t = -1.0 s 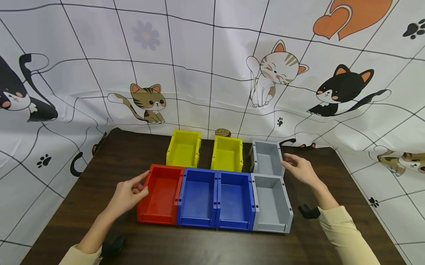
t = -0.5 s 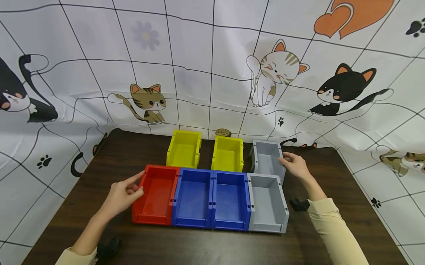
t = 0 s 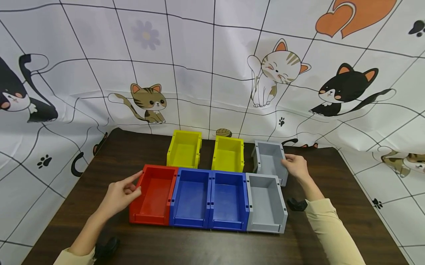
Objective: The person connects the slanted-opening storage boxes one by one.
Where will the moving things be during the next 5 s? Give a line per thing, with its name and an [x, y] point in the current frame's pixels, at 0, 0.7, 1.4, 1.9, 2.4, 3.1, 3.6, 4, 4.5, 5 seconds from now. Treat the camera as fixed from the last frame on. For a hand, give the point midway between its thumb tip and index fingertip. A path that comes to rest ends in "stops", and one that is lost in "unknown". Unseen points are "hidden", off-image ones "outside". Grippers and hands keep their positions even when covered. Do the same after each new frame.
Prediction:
gray storage box: [270, 161] [298, 167] [303, 182] [300, 194] [298, 196] [296, 196] [296, 197] [296, 199] [295, 201] [293, 202]
red storage box: [153, 194] [149, 194] [145, 194] stops
blue storage box: [191, 198] [186, 197] [182, 197] stops
blue storage box: [229, 200] [224, 200] [220, 199] stops
gray storage box: [266, 203] [261, 202] [257, 201] stops
left hand: [139, 180] [134, 180] [130, 181] stops
right hand: [280, 157] [310, 162] [316, 176] [312, 186] [310, 188] [285, 175] [268, 174] [266, 176] [263, 178] [261, 181]

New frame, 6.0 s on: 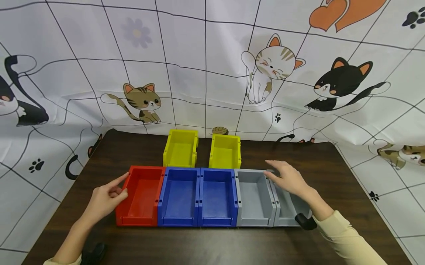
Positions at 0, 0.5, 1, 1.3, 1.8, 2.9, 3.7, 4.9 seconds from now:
yellow storage box: [226, 152] [226, 152] [226, 152] [225, 152] [225, 153] [241, 142] [288, 146] [323, 191]
left hand: [126, 182] [126, 182] [126, 182] [126, 183] [126, 183] [126, 182] [126, 183] [113, 181]
right hand: [262, 167] [254, 147] [241, 142] [235, 144] [233, 147] [253, 132] [299, 135] [332, 174]

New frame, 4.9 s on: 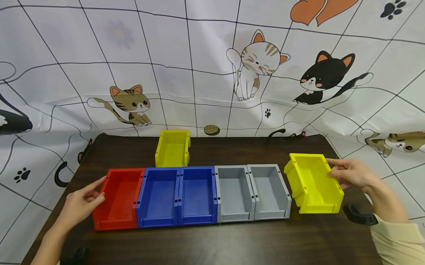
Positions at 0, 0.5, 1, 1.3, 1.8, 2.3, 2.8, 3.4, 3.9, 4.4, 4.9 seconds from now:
yellow storage box: [314, 183] [311, 182] [308, 183] [307, 183] [305, 185] [304, 186] [304, 188] [303, 190] [300, 189] [298, 191] [302, 188]
right hand: [322, 166] [318, 165] [315, 165] [312, 167] [301, 156] [280, 164] unknown

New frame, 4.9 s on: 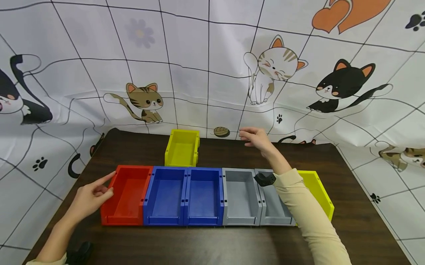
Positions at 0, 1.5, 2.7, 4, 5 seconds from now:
yellow storage box: [183, 149] [182, 148] [194, 139] [271, 144] [341, 178]
right hand: [238, 131] [193, 142] [207, 131] [284, 136] [349, 169]

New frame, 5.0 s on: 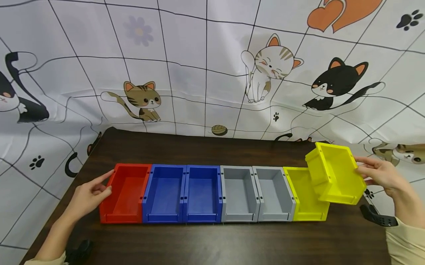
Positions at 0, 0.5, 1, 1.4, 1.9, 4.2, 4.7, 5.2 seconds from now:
yellow storage box: [336, 174] [341, 182] [346, 188] [344, 186] [346, 188] [345, 188] [344, 189] hidden

